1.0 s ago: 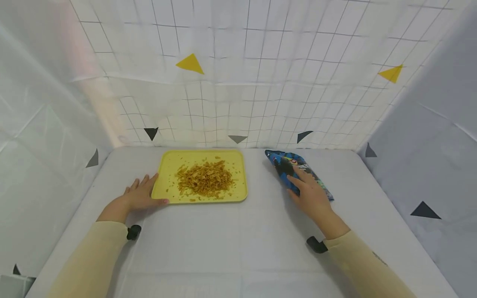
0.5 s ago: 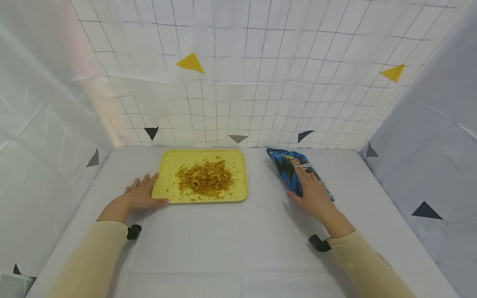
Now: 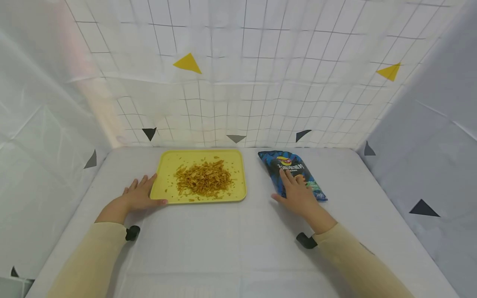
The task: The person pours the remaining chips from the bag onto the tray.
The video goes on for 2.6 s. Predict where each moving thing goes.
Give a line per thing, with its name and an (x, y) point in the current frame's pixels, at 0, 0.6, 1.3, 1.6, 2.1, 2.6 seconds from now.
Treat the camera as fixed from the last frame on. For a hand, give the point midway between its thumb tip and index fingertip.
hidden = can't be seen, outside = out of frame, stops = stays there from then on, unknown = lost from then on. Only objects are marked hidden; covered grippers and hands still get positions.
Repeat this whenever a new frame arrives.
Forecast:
right hand: (282, 182) (270, 183) (278, 180) (277, 181) unknown

